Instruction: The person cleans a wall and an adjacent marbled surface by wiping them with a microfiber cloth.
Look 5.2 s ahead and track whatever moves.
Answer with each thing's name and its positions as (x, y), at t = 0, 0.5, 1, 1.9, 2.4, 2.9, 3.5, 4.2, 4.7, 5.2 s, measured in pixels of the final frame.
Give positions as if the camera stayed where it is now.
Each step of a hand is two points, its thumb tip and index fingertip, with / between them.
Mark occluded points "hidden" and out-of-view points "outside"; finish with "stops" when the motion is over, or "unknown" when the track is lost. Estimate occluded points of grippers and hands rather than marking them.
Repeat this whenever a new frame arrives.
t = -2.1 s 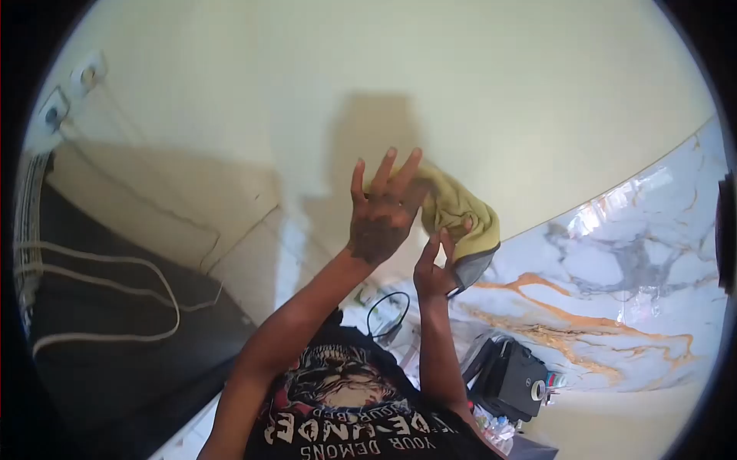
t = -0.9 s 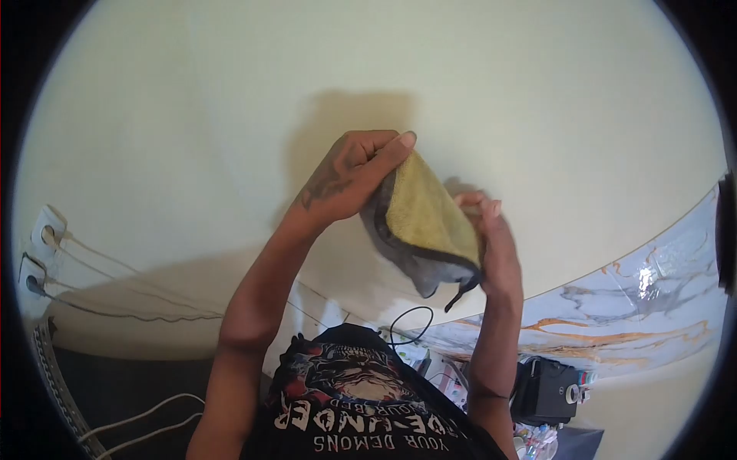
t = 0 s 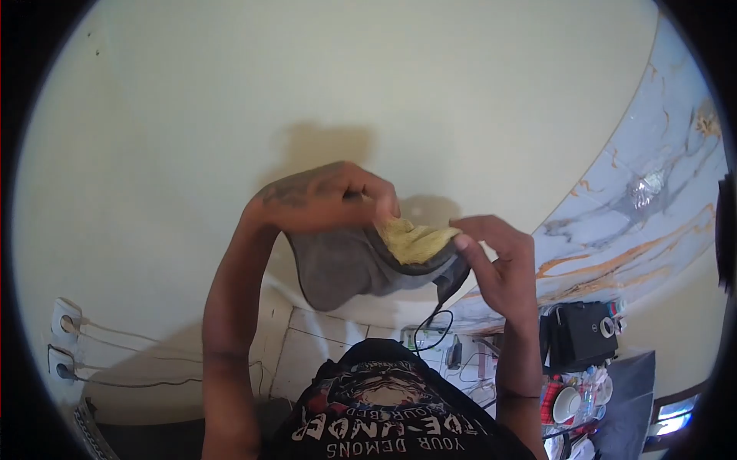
yellow and gray microfiber cloth: (386, 255) (438, 248) (417, 261) (384, 251) (323, 225) (387, 192) (388, 143) (354, 145) (476, 242) (375, 147)
left hand: (402, 205)/(374, 219) (389, 214)/(406, 201) (482, 311)/(506, 307) (366, 254)/(341, 236) (340, 208)/(318, 191) (430, 210)/(422, 188) (400, 173)/(353, 131) (357, 167)/(332, 139) (478, 235)/(503, 225) (377, 161)/(363, 128)
right hand: (452, 243)/(456, 240) (503, 227)/(473, 226) (441, 280)/(423, 256) (461, 262)/(441, 249) (336, 274)/(340, 263) (436, 233)/(445, 228) (406, 152)/(453, 134) (356, 155)/(364, 129) (459, 245)/(486, 231) (373, 176)/(413, 147)

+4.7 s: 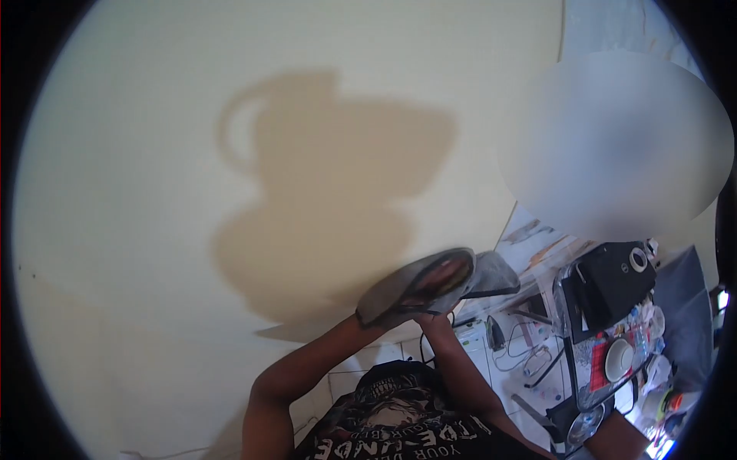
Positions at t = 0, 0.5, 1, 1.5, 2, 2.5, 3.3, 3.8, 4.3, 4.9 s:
yellow and gray microfiber cloth: (428, 285) (239, 272) (181, 325) (274, 287) (441, 289) (196, 281) (183, 350) (229, 303) (441, 281) (353, 312)
left hand: (428, 274)/(450, 257) (248, 285)/(220, 254) (204, 329)/(184, 308) (288, 300)/(266, 272) (434, 270)/(462, 259) (203, 299)/(176, 266) (178, 354)/(157, 337) (247, 303)/(234, 274) (467, 301)/(475, 263) (362, 321)/(368, 300)
right hand: (412, 292)/(438, 262) (249, 307)/(266, 260) (188, 339)/(181, 324) (273, 314)/(260, 294) (420, 280)/(427, 259) (214, 311)/(221, 266) (207, 353)/(200, 343) (231, 331)/(226, 312) (452, 274)/(429, 262) (330, 323)/(352, 294)

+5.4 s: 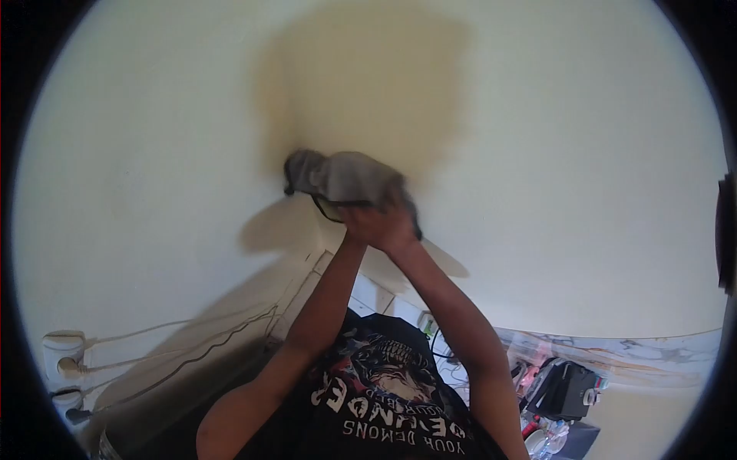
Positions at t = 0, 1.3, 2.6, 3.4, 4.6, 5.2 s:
yellow and gray microfiber cloth: (349, 184) (519, 329) (363, 215) (562, 331) (346, 189) (573, 301)
left hand: (373, 217)/(367, 198) (527, 341)/(533, 333) (371, 221)/(351, 207) (561, 340)/(578, 340) (405, 234)/(376, 187) (562, 311)/(578, 286)
right hand: (346, 214)/(344, 199) (520, 326)/(518, 321) (383, 233)/(376, 232) (557, 337)/(559, 335) (335, 218)/(337, 209) (560, 319)/(578, 303)

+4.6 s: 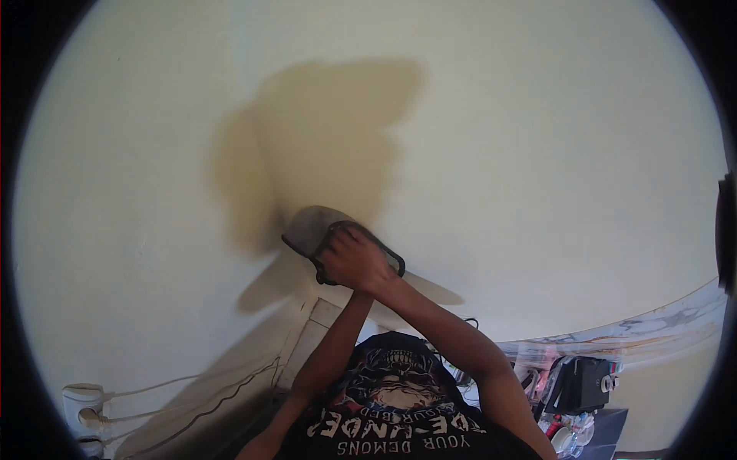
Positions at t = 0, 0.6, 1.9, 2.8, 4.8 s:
yellow and gray microfiber cloth: (334, 236) (562, 298) (431, 201) (115, 236) (259, 265)
left hand: (393, 269)/(361, 230) (554, 310)/(565, 283) (464, 201)/(437, 168) (192, 226)/(114, 219) (244, 282)/(217, 279)
right hand: (327, 263)/(329, 254) (553, 317)/(567, 298) (421, 227)/(445, 190) (150, 255)/(117, 200) (240, 288)/(227, 258)

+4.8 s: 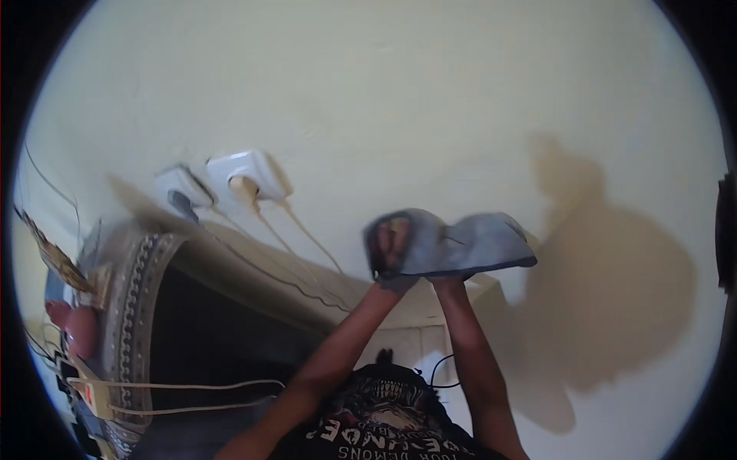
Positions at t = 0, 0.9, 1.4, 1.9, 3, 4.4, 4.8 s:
yellow and gray microfiber cloth: (447, 245) (451, 271) (406, 237) (380, 278) (396, 293) (478, 200) (484, 293)
left hand: (429, 244)/(418, 224) (467, 273)/(476, 256) (386, 243)/(357, 228) (384, 275)/(381, 276) (402, 282)/(398, 282) (459, 222)/(453, 200) (478, 303)/(486, 293)
right hand: (418, 245)/(429, 220) (420, 260)/(423, 252) (385, 241)/(387, 219) (384, 293)/(374, 287) (417, 280)/(410, 281) (454, 195)/(490, 177) (485, 282)/(480, 264)

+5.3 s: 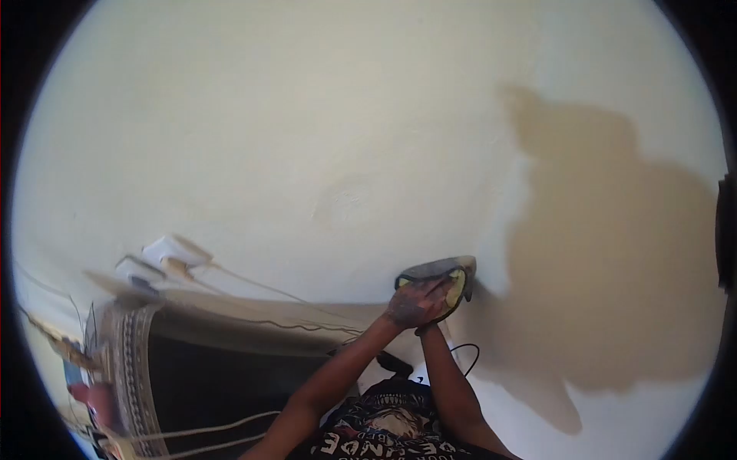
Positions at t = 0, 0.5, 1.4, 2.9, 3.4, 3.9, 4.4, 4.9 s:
yellow and gray microfiber cloth: (440, 282) (345, 183) (190, 109) (77, 145) outside (71, 111) (65, 225) (84, 178)
left hand: (442, 299)/(452, 279) (337, 206)/(298, 165) (255, 130)/(175, 132) (71, 159)/(60, 163) unknown
right hand: (433, 277)/(426, 259) (346, 189)/(405, 133) (185, 93)/(193, 4) unknown

